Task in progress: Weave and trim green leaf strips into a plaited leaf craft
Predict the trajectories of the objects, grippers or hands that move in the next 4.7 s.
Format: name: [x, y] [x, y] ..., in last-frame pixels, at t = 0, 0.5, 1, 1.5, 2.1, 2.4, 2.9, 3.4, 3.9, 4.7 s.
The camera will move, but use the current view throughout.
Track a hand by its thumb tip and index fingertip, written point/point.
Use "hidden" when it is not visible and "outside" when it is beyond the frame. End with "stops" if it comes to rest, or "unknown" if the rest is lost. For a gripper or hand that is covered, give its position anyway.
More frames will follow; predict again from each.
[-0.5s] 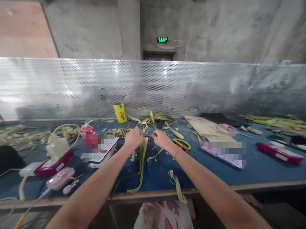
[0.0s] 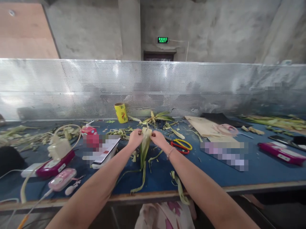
split green leaf husk: [145, 142] [147, 143] [150, 142] [147, 142] [152, 143] stops
left hand: [143, 136]/[144, 133] [146, 132]/[145, 134] [148, 131]/[147, 132] [141, 130]/[141, 131] [149, 132]/[148, 130] [147, 132]/[148, 134] [148, 131]/[146, 135] [148, 132]/[145, 132] [150, 134]/[147, 131] [152, 132]/[149, 131]
right hand: [151, 138]/[150, 139] [150, 134]/[150, 134] [151, 131]/[150, 132] [152, 131]/[151, 132] [151, 131]/[150, 131] [153, 130]/[153, 130] [150, 133]/[150, 134] [149, 132]/[151, 132] [152, 129]/[152, 132] [152, 131]/[151, 130]

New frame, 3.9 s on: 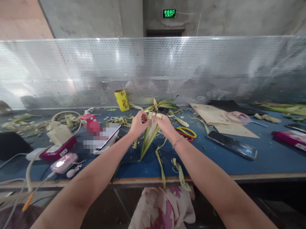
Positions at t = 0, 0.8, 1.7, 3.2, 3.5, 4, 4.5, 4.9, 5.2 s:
split green leaf husk: [151, 131] [151, 131] [152, 133] [148, 135] [149, 128] [168, 116] [197, 103] [163, 127] [155, 136]
left hand: [150, 120]/[147, 117] [151, 118]/[149, 118] [150, 117]/[149, 121] [143, 120]/[143, 121] [139, 116]/[138, 116] [140, 115]/[137, 117] [141, 116]/[142, 117] [143, 115]/[146, 117] [157, 125]/[154, 127]
right hand: [152, 115]/[152, 118] [152, 117]/[151, 117] [150, 120]/[152, 119] [150, 119]/[147, 120] [158, 114]/[156, 115] [182, 108]/[181, 108] [201, 106]/[198, 110] [166, 112]/[166, 113] [155, 118]/[155, 119]

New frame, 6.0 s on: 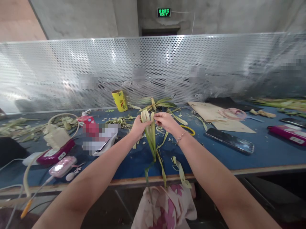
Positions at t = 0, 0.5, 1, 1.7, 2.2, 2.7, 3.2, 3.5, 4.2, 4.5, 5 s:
split green leaf husk: [150, 130] [149, 131] [149, 130] [150, 130] [148, 137] [147, 138] [149, 136] [147, 133] [145, 125] [145, 125] [144, 115]
left hand: [154, 121]/[147, 116] [151, 123]/[144, 116] [150, 123]/[144, 116] [151, 120]/[144, 115] [149, 119]/[142, 115] [148, 119]/[142, 115] [146, 118]/[139, 116] [141, 116]/[133, 116] [133, 116]/[127, 117] [132, 115]/[127, 117] [130, 111]/[124, 115]
right hand: [153, 118]/[153, 117] [150, 118]/[152, 118] [154, 120]/[153, 116] [152, 116]/[151, 117] [151, 119]/[150, 120] [151, 119]/[149, 120] [150, 119]/[149, 121] [149, 120]/[150, 122] [177, 103]/[174, 100] [167, 117]/[166, 117] [158, 123]/[161, 125]

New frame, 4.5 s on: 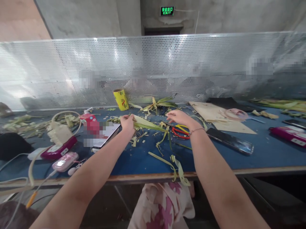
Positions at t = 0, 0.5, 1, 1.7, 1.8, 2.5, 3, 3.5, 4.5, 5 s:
split green leaf husk: [145, 123] [144, 114] [137, 109] [147, 112] [148, 111] [150, 118] [151, 118] [149, 116] [151, 119] [151, 122]
left hand: [132, 114]/[128, 116] [131, 110]/[125, 113] [144, 114]/[143, 115] [149, 120]/[149, 118] [149, 120]/[150, 119] [149, 115]/[146, 121] [147, 115]/[145, 116] [148, 116]/[147, 118] [146, 112]/[144, 118] [145, 116]/[144, 118]
right hand: [167, 116]/[166, 117] [158, 122]/[160, 124] [148, 124]/[150, 125] [150, 118]/[153, 122] [150, 118]/[152, 120] [148, 120]/[150, 121] [151, 116]/[151, 118] [148, 117]/[149, 118] [153, 117]/[151, 113] [151, 115]/[151, 115]

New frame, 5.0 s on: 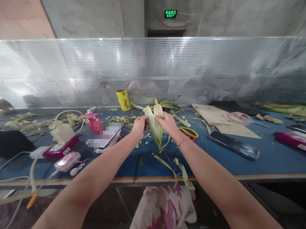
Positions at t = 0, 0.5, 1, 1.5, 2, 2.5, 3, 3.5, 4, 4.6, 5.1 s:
split green leaf husk: [155, 123] [153, 125] [159, 125] [159, 124] [158, 124] [156, 121] [158, 119] [153, 121] [154, 117] [153, 122] [154, 118]
left hand: [148, 117]/[147, 119] [145, 117]/[144, 119] [154, 117]/[153, 119] [152, 114]/[151, 121] [149, 115]/[148, 119] [149, 111]/[147, 118] [157, 117]/[152, 120] [151, 115]/[148, 119] [154, 116]/[150, 118] [151, 116]/[148, 118] [154, 120]/[152, 118]

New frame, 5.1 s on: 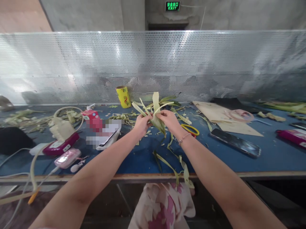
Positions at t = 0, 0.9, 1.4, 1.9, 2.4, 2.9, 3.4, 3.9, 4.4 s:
split green leaf husk: [155, 115] [152, 113] [156, 112] [155, 112] [149, 111] [148, 107] [143, 105] [130, 101] [144, 101]
left hand: [155, 117]/[152, 115] [156, 115]/[152, 115] [154, 115]/[151, 112] [153, 115]/[149, 113] [150, 113]/[147, 113] [151, 111]/[148, 113] [153, 111]/[152, 112] [142, 104]/[142, 108] [144, 109]/[147, 110]
right hand: [156, 114]/[156, 116] [153, 116]/[154, 116] [159, 112]/[158, 114] [156, 114]/[155, 114] [156, 111]/[153, 114] [155, 115]/[152, 114] [153, 115]/[148, 114] [172, 106]/[169, 106] [161, 122]/[159, 121]

